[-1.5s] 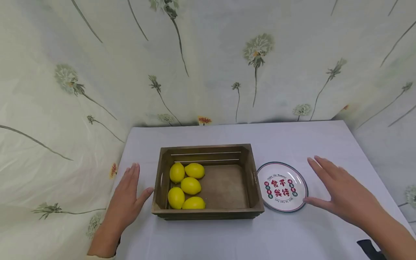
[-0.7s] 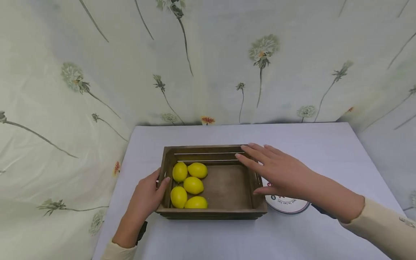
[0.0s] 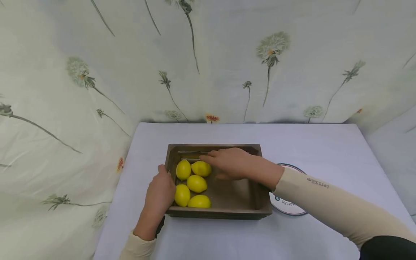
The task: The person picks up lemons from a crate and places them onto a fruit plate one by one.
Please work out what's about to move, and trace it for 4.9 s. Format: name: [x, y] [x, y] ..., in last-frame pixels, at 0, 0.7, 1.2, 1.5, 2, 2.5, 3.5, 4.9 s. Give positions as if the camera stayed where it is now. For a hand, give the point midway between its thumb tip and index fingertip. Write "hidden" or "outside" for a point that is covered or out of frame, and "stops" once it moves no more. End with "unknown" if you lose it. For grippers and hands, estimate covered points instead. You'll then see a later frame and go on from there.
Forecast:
yellow lemon: [201, 168] [201, 168] [198, 171] [201, 173] [204, 174] [204, 174] [218, 166] [294, 162]
right hand: [216, 167] [205, 168] [205, 169] [207, 173] [210, 173] [211, 173] [224, 166] [295, 162]

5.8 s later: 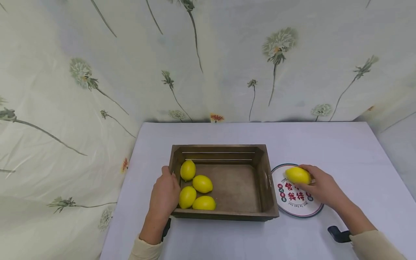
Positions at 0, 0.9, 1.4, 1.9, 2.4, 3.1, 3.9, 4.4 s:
right hand: [301, 174] [304, 175] [304, 177] [307, 169] [287, 156] [227, 159] [207, 169] [205, 175]

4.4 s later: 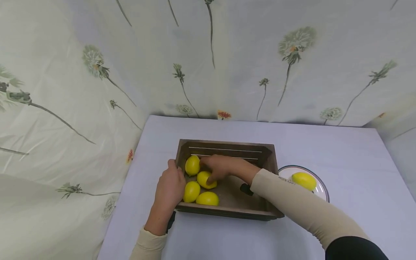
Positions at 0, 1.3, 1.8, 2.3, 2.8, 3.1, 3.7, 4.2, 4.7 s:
yellow lemon: [207, 180] [212, 181] [210, 177] [205, 174] [205, 166] [216, 164] [258, 172] [290, 182] [306, 189]
right hand: [211, 172] [219, 180] [217, 176] [214, 173] [212, 165] [222, 164] [261, 174] [291, 182] [307, 188]

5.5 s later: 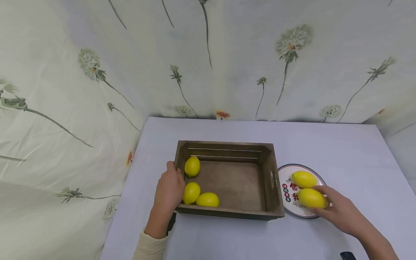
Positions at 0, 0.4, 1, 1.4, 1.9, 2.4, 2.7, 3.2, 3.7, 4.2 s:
yellow lemon: [312, 199] [318, 195] [322, 189] [322, 190] [322, 190] stops
right hand: [315, 196] [323, 192] [330, 186] [329, 187] [331, 187] [331, 188] [332, 186] [333, 186] [337, 180] [327, 160]

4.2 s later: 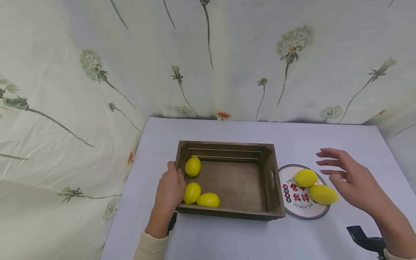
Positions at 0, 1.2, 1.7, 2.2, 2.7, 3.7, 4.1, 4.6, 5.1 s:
yellow lemon: [208, 200] [208, 200] [208, 200] [208, 200] [211, 202] [207, 191] [209, 189] [206, 184] [205, 177]
right hand: [328, 160] [210, 167] [210, 184] [216, 191] [218, 199] [213, 190] [216, 188] [214, 183] [211, 179]

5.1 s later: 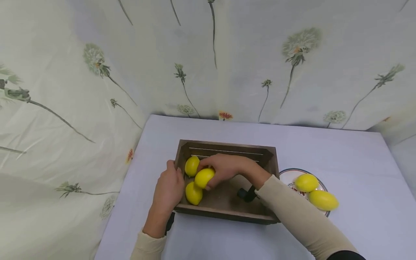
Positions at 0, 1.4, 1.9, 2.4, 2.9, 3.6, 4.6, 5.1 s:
yellow lemon: [205, 178] [255, 170] [294, 185] [301, 206] [305, 213] [306, 214] [310, 211] [312, 212]
right hand: [211, 180] [255, 171] [293, 179] [301, 198] [304, 205] [307, 208] [315, 210] [323, 199]

